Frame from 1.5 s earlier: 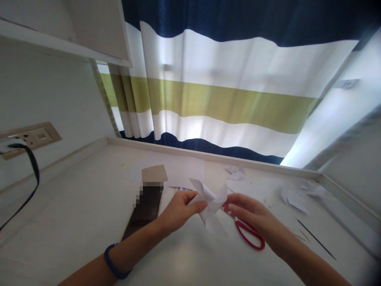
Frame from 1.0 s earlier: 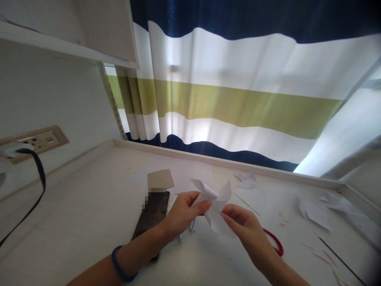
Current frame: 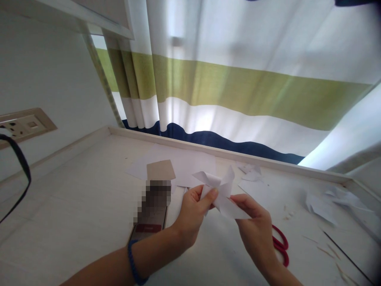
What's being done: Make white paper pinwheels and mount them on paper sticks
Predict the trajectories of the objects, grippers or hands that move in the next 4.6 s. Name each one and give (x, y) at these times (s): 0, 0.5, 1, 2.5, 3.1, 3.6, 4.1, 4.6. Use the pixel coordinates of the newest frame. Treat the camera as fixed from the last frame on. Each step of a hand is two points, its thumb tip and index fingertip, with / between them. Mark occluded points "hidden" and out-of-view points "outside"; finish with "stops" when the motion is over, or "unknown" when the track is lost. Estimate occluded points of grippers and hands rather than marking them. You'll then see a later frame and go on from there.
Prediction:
white paper pinwheel: (220, 191) (219, 190) (224, 191) (198, 160) (194, 153) (193, 154) (200, 159) (202, 161)
rolled white paper stick: hidden hidden hidden hidden hidden (208, 225) (218, 243) (217, 252)
left hand: (220, 189)/(222, 195) (219, 189)/(220, 192) (220, 191)/(221, 193) (198, 159)/(196, 158) (193, 155)/(195, 154) (192, 155)/(194, 154) (198, 161)/(201, 159) (200, 162)/(202, 162)
right hand: (226, 208)/(228, 203) (228, 199)/(229, 204) (230, 202)/(229, 209) (286, 206)/(281, 198) (214, 207)/(210, 203) (216, 234)/(212, 230) outside (220, 201)/(218, 196)

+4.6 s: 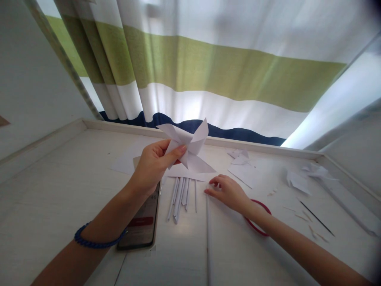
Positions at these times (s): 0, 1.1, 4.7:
white paper pinwheel: (188, 148) (223, 199) (231, 229)
rolled white paper stick: (208, 237) (238, 220) (222, 212)
left hand: (187, 149)/(189, 149) (219, 196)/(230, 186) (220, 223)/(224, 201)
right hand: (211, 187)/(209, 182) (224, 173)/(228, 176) unknown

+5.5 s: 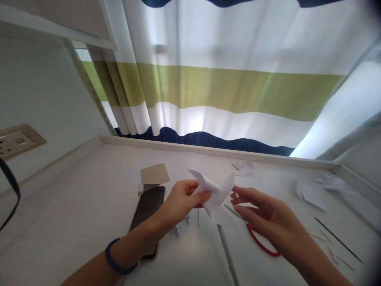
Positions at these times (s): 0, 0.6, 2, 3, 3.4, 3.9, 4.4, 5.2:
white paper pinwheel: (215, 195) (219, 203) (215, 202) (217, 215) (218, 214) stops
rolled white paper stick: (227, 253) (224, 262) (222, 262) (220, 266) stops
left hand: (213, 193)/(214, 190) (219, 198)/(220, 198) (217, 199)/(217, 198) (221, 214)/(217, 211) stops
right hand: (239, 205)/(231, 190) (232, 212)/(226, 204) (225, 206)/(218, 202) (223, 217)/(220, 215) (223, 216)/(221, 215) (224, 217)/(221, 216) (223, 217)/(221, 216) (226, 219)/(220, 215)

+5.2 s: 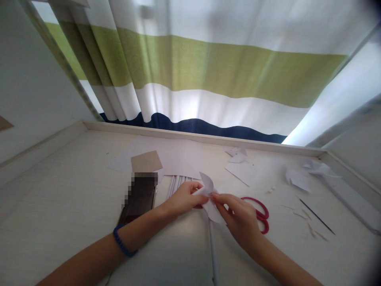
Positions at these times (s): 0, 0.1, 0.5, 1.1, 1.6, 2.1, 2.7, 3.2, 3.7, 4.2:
left hand: (213, 200)/(212, 196) (214, 200)/(212, 197) (213, 200)/(211, 202) (210, 202)/(209, 204) (208, 203)/(207, 206) (205, 204)/(206, 207) (205, 204)/(206, 206) (209, 204)/(205, 206) (209, 203)/(209, 204) (211, 202)/(211, 204)
right hand: (218, 203)/(212, 200) (219, 204)/(212, 201) (218, 206)/(210, 201) (213, 203)/(211, 206) (210, 204)/(211, 210) (207, 204)/(209, 209) (204, 206)/(204, 201) (206, 208)/(206, 205) (209, 206)/(211, 206) (214, 202)/(215, 209)

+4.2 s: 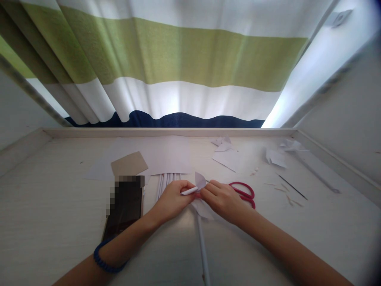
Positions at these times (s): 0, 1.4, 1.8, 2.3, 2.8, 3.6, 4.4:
rolled white paper stick: (202, 245) (207, 246) (208, 248) (211, 250) (214, 256) (196, 233) (194, 242)
left hand: (199, 195)/(200, 197) (195, 199)/(197, 200) (196, 200)/(196, 202) (197, 199)/(197, 201) (197, 199)/(196, 201) (196, 198)/(197, 195) (190, 190)/(192, 186)
right hand: (202, 195)/(204, 201) (194, 203)/(192, 197) (194, 203)/(192, 196) (193, 203)/(191, 195) (194, 203)/(191, 195) (200, 204)/(200, 203) (243, 186)/(236, 177)

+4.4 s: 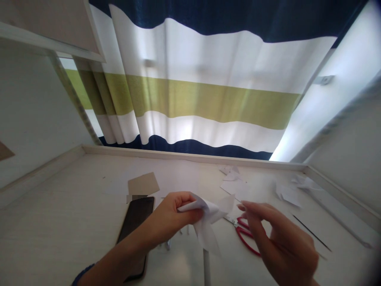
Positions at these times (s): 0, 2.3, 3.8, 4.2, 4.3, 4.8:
white paper pinwheel: (207, 214) (223, 265) (223, 272) (221, 275) (218, 278) (227, 275)
short toothpick piece: (238, 200) hidden hidden (246, 267) hidden hidden
left hand: (204, 215)/(205, 212) (214, 275)/(225, 257) (219, 267)/(233, 264) outside/(239, 280) outside/(238, 284) outside/(232, 268)

